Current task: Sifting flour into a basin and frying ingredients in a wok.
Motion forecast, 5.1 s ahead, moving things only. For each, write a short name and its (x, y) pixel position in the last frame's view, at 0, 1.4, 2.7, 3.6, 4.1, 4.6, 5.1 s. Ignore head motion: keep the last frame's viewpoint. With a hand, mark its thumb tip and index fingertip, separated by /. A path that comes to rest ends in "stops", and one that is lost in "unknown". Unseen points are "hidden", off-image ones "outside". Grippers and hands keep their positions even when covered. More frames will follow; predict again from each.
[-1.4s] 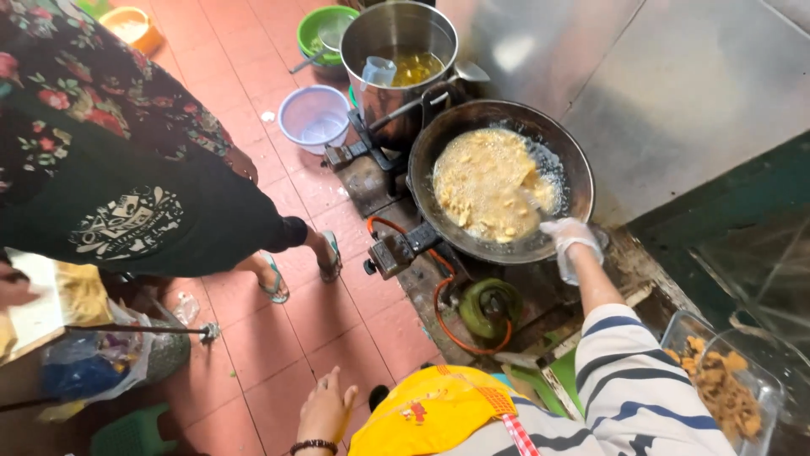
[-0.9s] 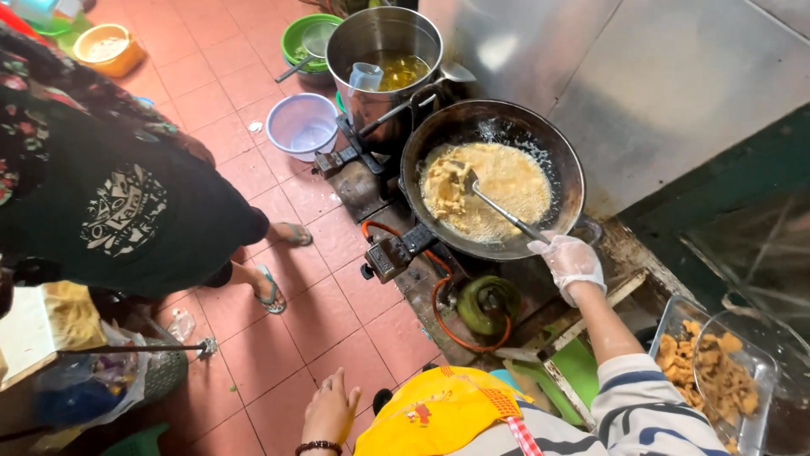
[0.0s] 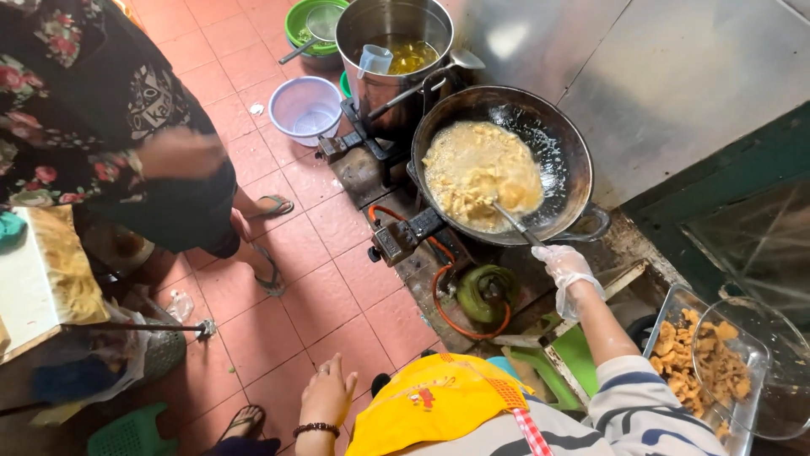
long metal spatula: (515, 223) (517, 207) (512, 189) (506, 216) (566, 177) (508, 198) (544, 193)
right hand: (539, 252)/(542, 263) (530, 241)/(540, 246) (545, 232)/(546, 223) (526, 251)/(527, 247) (582, 223)/(592, 228) (521, 224)/(526, 230) (564, 229)/(571, 229)

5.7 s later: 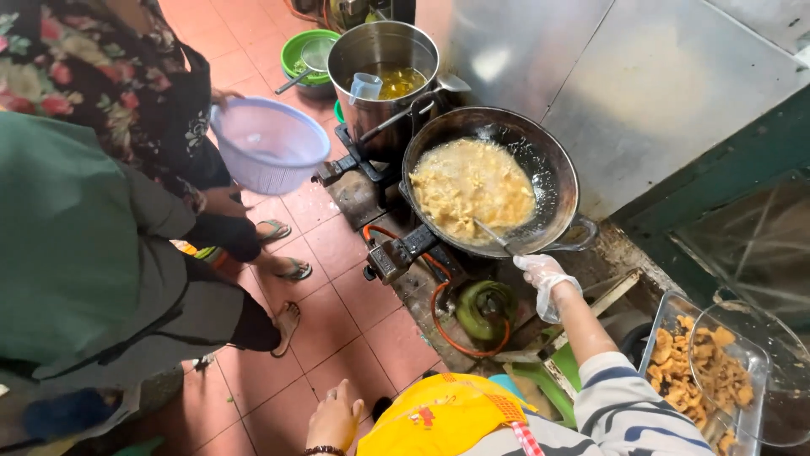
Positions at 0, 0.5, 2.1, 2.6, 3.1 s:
long metal spatula: (492, 236) (483, 206) outside outside outside
left hand: (357, 403)/(342, 382) (354, 393)/(340, 373) (400, 399)/(404, 371) (524, 371)/(539, 354) (642, 362)/(673, 368)
right hand: (519, 260)/(520, 261) (511, 252)/(514, 236) (793, 445)/outside outside outside

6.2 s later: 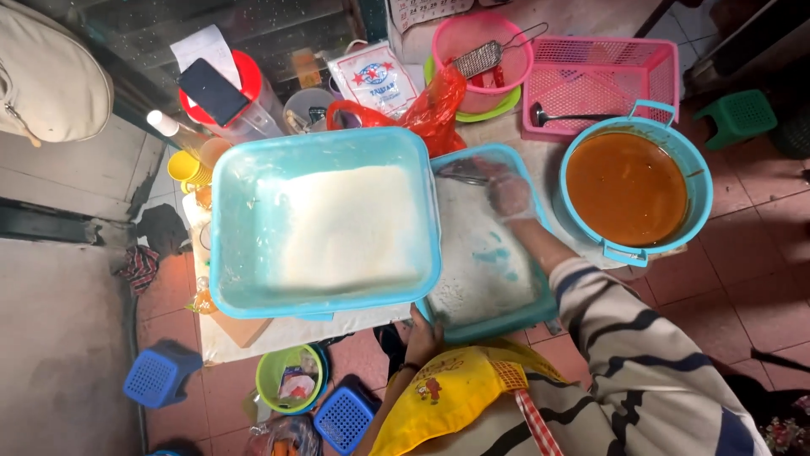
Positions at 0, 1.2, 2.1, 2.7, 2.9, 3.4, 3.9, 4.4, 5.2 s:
round metal flour sieve: (471, 172) (460, 230) (504, 216) (334, 196) (316, 205) (294, 227) (302, 225) (324, 211) (319, 233)
left hand: (433, 325)/(410, 302) (427, 324)/(421, 301) (230, 239)/(221, 210) (190, 229)/(181, 198) (199, 230)/(185, 195) (209, 235)/(192, 194) (204, 237)/(190, 198) (214, 237)/(193, 198) (228, 246)/(205, 204)
right hand: (489, 178)/(489, 184) (479, 250)/(487, 238) (525, 236)/(523, 231) (371, 211)/(371, 199) (346, 220)/(360, 204) (340, 231)/(341, 214) (345, 234)/(350, 212) (353, 227)/(363, 210) (350, 220)/(365, 213)

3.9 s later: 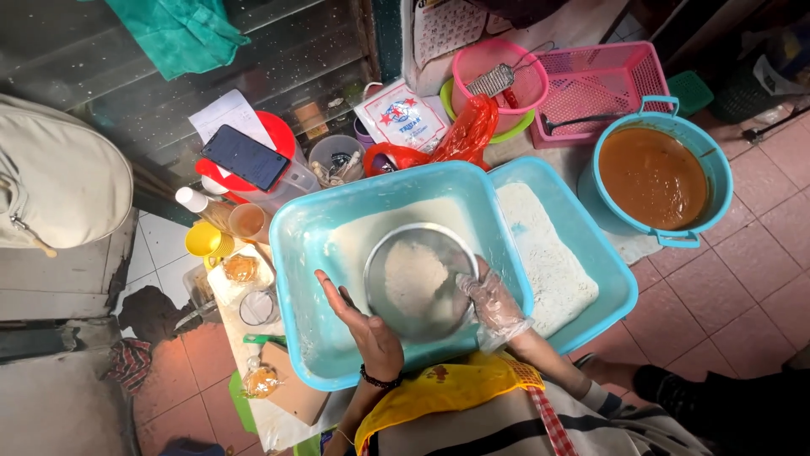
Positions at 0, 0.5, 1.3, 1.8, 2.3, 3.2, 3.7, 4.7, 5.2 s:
round metal flour sieve: (421, 281) (433, 261) (425, 285) (430, 285) (433, 269) (440, 275) (439, 288) (446, 249) (444, 258)
left hand: (371, 318)/(325, 279) (370, 314)/(324, 279) (387, 321)/(338, 282) (390, 323)/(341, 283) (392, 323)/(342, 282) (385, 323)/(343, 283) stops
right hand: (462, 280)/(455, 256) (465, 271)/(461, 252) (450, 265)/(456, 255) (462, 266)/(467, 248) (466, 269)/(462, 248) (473, 264)/(469, 249) (472, 261)/(467, 243) (487, 247)/(484, 232) (476, 252)/(473, 240)

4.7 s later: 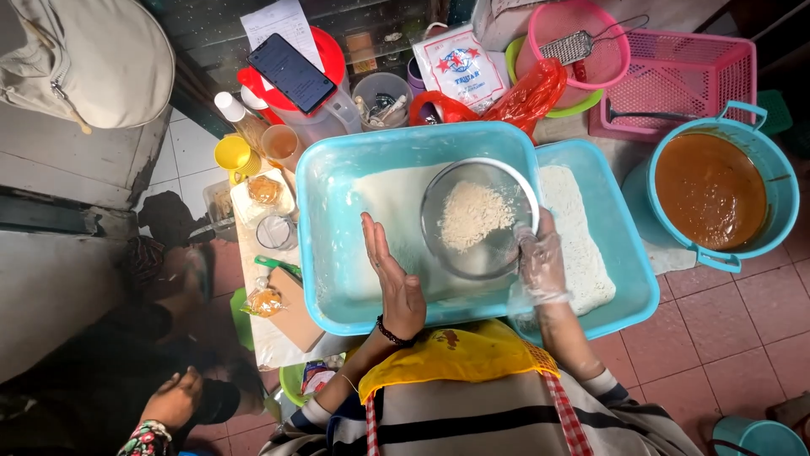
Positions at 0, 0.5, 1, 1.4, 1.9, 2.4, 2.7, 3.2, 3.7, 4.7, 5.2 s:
round metal flour sieve: (480, 219) (476, 227) (472, 224) (470, 231) (461, 225) (448, 228) (527, 164) (574, 47) (561, 52) (534, 105) (539, 132)
red plastic bag: (513, 99) (513, 99) (513, 99) (513, 99) (513, 99) (493, 91) (537, 81) (517, 69) (514, 67) (561, 86) (545, 108)
right hand: (524, 225)/(524, 210) (511, 228)/(510, 216) (505, 228)/(504, 213) (508, 227)/(504, 216) (494, 227)/(495, 212) (490, 213)/(496, 211) (581, 170)/(571, 158) (602, 59)/(612, 48) (597, 67)/(596, 67) (555, 139)/(568, 133) (568, 155)/(571, 142)

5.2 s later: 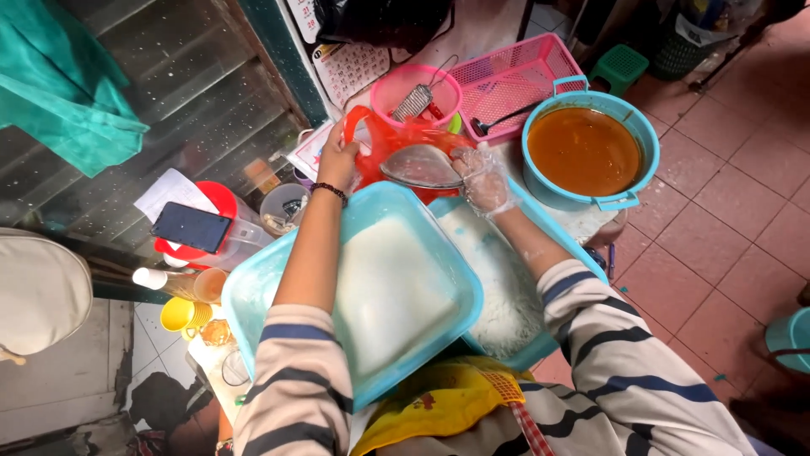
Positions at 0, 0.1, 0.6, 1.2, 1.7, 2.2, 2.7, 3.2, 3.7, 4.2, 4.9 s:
round metal flour sieve: (423, 167) (437, 157) (518, 262) (521, 254) (525, 225) (377, 283) (369, 304) (383, 281) (382, 285) (384, 294) (375, 279)
red plastic bag: (408, 152) (425, 158) stops
left hand: (356, 140)/(344, 113) (353, 152)/(341, 130) (298, 326)/(288, 302) (301, 342)/(296, 322) (275, 346)/(260, 320) (307, 373)/(266, 330) (309, 356)/(261, 327) (308, 365)/(261, 332) (305, 370)/(261, 333) (306, 372)/(264, 333) (303, 381)/(263, 336)
right hand: (457, 175)/(453, 164) (476, 175)/(472, 165) (548, 269)/(551, 263) (548, 265)/(551, 256) (557, 244)/(556, 231) (414, 281)/(412, 271) (392, 294)/(405, 274) (413, 278)/(419, 265) (416, 280)/(415, 255) (415, 270)/(413, 245) (403, 265)/(399, 245)

